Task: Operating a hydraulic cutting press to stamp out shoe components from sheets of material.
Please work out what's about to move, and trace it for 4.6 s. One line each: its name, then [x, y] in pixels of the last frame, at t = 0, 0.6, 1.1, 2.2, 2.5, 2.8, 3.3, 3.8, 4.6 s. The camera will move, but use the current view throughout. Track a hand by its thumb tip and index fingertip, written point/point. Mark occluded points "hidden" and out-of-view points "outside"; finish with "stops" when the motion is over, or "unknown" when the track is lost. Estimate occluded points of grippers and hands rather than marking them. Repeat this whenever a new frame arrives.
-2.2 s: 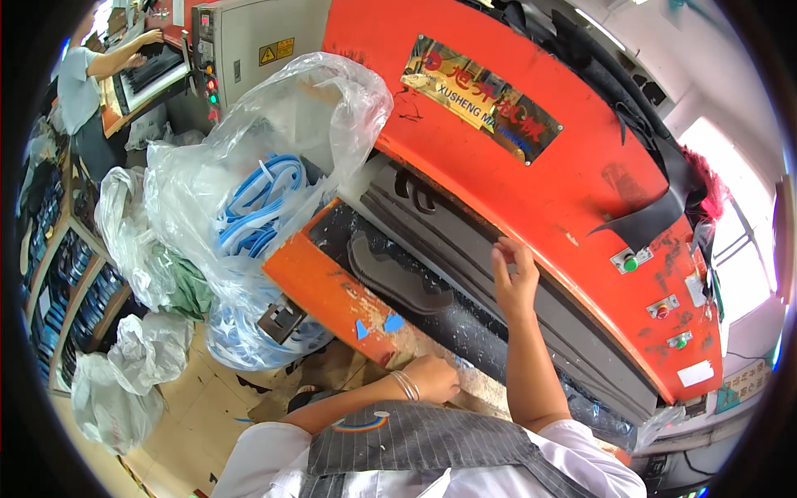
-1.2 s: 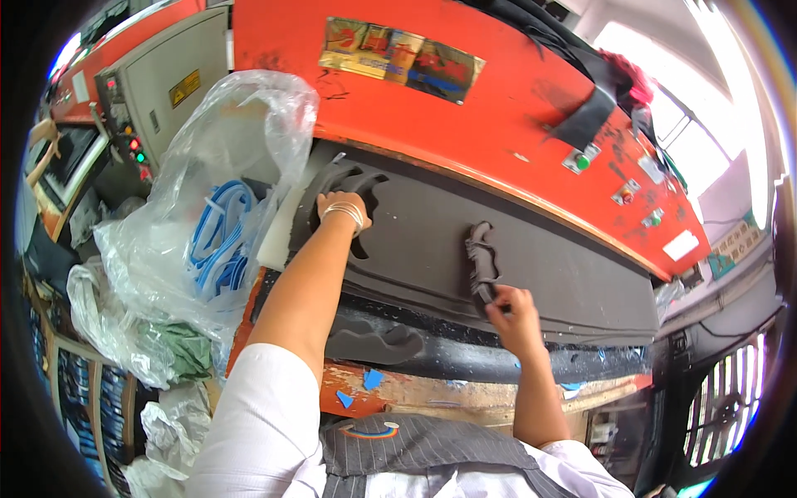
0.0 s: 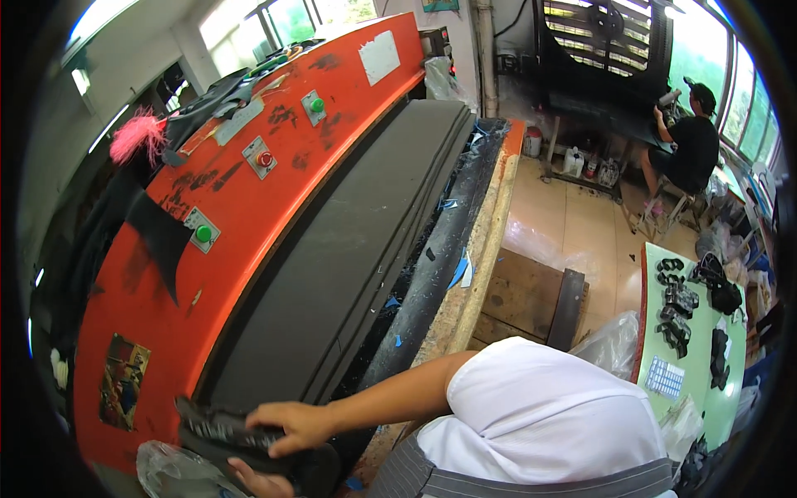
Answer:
wavy metal cutting die: [230, 430] [302, 435] [305, 307] [303, 295] [303, 295] [270, 375] [241, 418] [239, 419] hidden
stack of dark grey foam sheets: [336, 255] [336, 255] [336, 255] [322, 309] [312, 313] [312, 318] [296, 316] stops
white plastic cutting board: hidden hidden hidden [257, 477] [252, 491] [251, 494] [207, 452] stops
bunch of wavy grey foam cutouts: [268, 463] [298, 453] [383, 433] [408, 442] stops
left hand: [233, 454]/[249, 448] [337, 457]/[311, 431] [394, 454]/[354, 417] [287, 428]/[261, 400] [276, 422]/[260, 409] [264, 435]/[251, 431] [276, 442]/[260, 435] [271, 440]/[256, 433] [265, 267]/[267, 265]
right hand: [280, 454]/[253, 427] [383, 435]/[351, 436] [353, 319]/[333, 309] [379, 247]/[349, 242] [344, 307]/[312, 276] [307, 381]/[280, 364] [280, 428]/[256, 413] [277, 433]/[261, 420] [345, 79]/[359, 70]

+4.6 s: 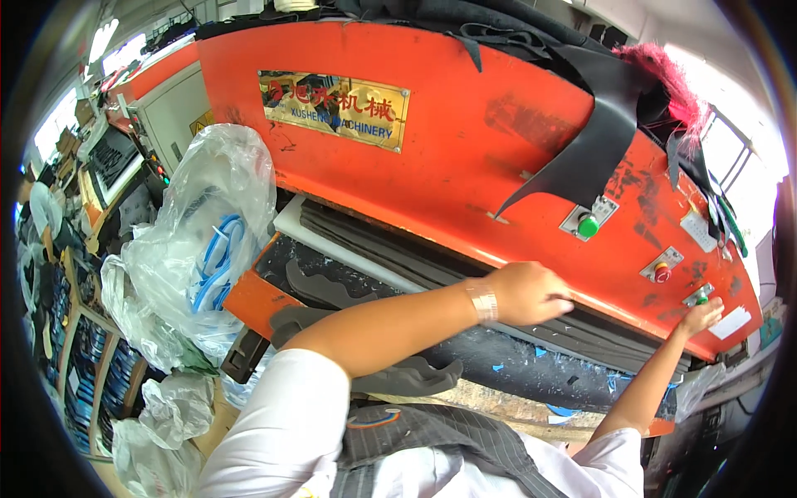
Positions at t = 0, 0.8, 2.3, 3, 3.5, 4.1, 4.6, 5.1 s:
wavy metal cutting die: hidden hidden [358, 225] [330, 293] [382, 283] [383, 252] [388, 227] [388, 227]
stack of dark grey foam sheets: [467, 276] [467, 276] [467, 276] [467, 276] [467, 276] [467, 276] [471, 280] [458, 254]
white plastic cutting board: [290, 218] [290, 218] [290, 218] [290, 218] [290, 218] [290, 218] [280, 223] [309, 193]
bunch of wavy grey foam cutouts: hidden hidden hidden [341, 314] [289, 366] [344, 260] stops
left hand: [563, 305]/[560, 300] [421, 364]/[412, 354] [391, 415]/[391, 413] [337, 307]/[348, 282] [297, 380]/[308, 334] [357, 307]/[365, 285] [363, 260]/[372, 244] [563, 237]/[556, 239]
right hand: [717, 298]/[722, 303] [712, 286]/[719, 291] [384, 235]/[406, 204] [334, 382]/[342, 342] [374, 327]/[394, 305] [377, 307]/[391, 292] [399, 278]/[412, 244] [691, 252]/[699, 253]

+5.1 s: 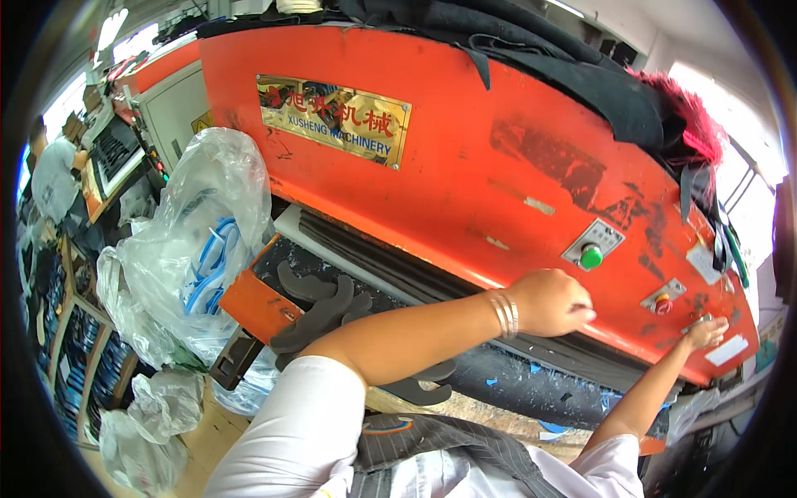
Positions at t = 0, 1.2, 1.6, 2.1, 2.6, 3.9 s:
wavy metal cutting die: [369, 279] [369, 279] [369, 279] [369, 279] [377, 308] [395, 324]
left hand: [577, 310]/[568, 309] [425, 386]/[410, 385] [424, 379]/[413, 379] [391, 444]/[386, 440] [337, 370]/[335, 331] [359, 371]/[371, 341]
right hand: [708, 310]/[715, 310] [705, 306]/[714, 303] [646, 288]/[662, 284] [424, 306]/[446, 278] [386, 329]/[400, 303] [376, 374]/[404, 337]

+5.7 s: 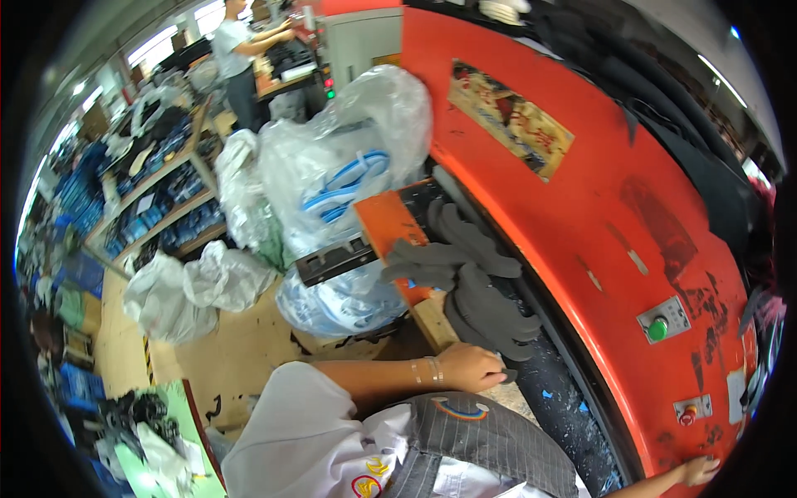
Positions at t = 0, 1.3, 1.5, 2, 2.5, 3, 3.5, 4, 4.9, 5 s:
wavy metal cutting die: hidden hidden [517, 279] [507, 328] [419, 397] [423, 464] stops
single wavy grey foam cutout: hidden hidden hidden hidden [470, 335] [450, 373] [455, 380] [395, 384] [409, 389] [409, 389]
left hand: [504, 379]/[490, 377] [457, 385]/[452, 375] [411, 404]/[411, 394] [415, 343]/[440, 312] [409, 414]/[436, 400] [435, 341]/[452, 335] [492, 304]/[492, 292] [490, 297]/[494, 289] [491, 304]/[483, 290] [489, 307]/[482, 289]

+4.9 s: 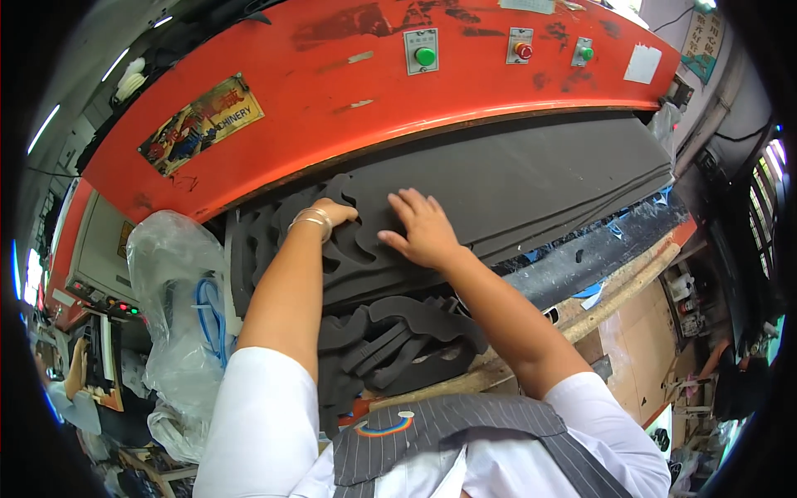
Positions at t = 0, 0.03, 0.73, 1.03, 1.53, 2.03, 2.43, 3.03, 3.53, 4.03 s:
single wavy grey foam cutout: [336, 199] [335, 201] [321, 218] [309, 305] [332, 327] stops
small bunch of wavy grey foam cutouts: hidden hidden hidden hidden hidden [335, 216] [337, 221] [345, 242] [382, 262] [322, 241]
left hand: [349, 218]/[336, 224] [352, 222]/[336, 226] [344, 225]/[326, 220] [334, 291]/[312, 288] [273, 236]/[268, 244] [294, 232]/[298, 229] [281, 243]/[289, 226] [279, 235]/[296, 227] [281, 242]/[284, 214] [290, 241]/[293, 225]

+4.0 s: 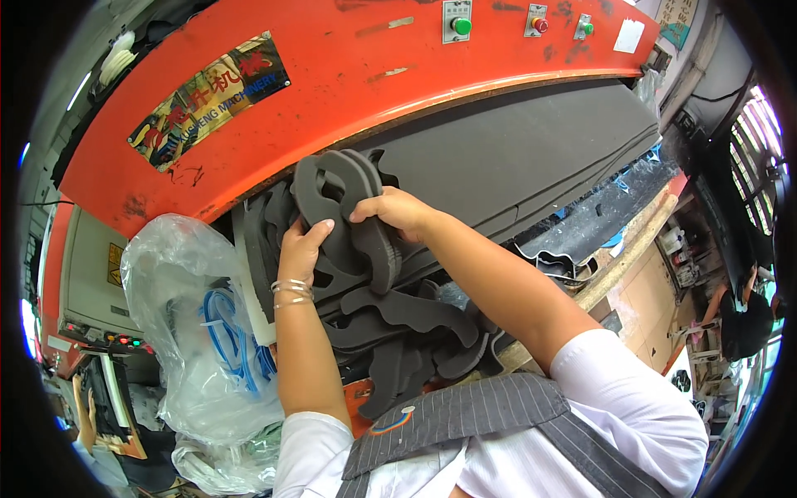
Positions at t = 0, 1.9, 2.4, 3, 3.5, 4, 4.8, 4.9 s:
small bunch of wavy grey foam cutouts: [370, 218] [372, 223] [427, 165] [330, 235] [346, 234] [343, 241] [462, 241] [450, 301]
thick bunch of wavy grey foam cutouts: [321, 218] [312, 245] [286, 227] [276, 256] [278, 296] [370, 386] [429, 309] [429, 309]
left hand: [329, 223]/[324, 207] [334, 272]/[327, 250] [328, 250]/[322, 233] [325, 261]/[315, 253] [324, 285]/[315, 271] [371, 341]/[372, 340] [419, 243]/[416, 211] [386, 197]/[381, 184]
right hand: [356, 212]/[349, 210] [358, 215]/[351, 212] [424, 164]/[430, 125] [350, 260]/[335, 244] [353, 253]/[346, 234] [354, 253]/[343, 238] [489, 262]/[476, 221] [478, 312]/[459, 277]

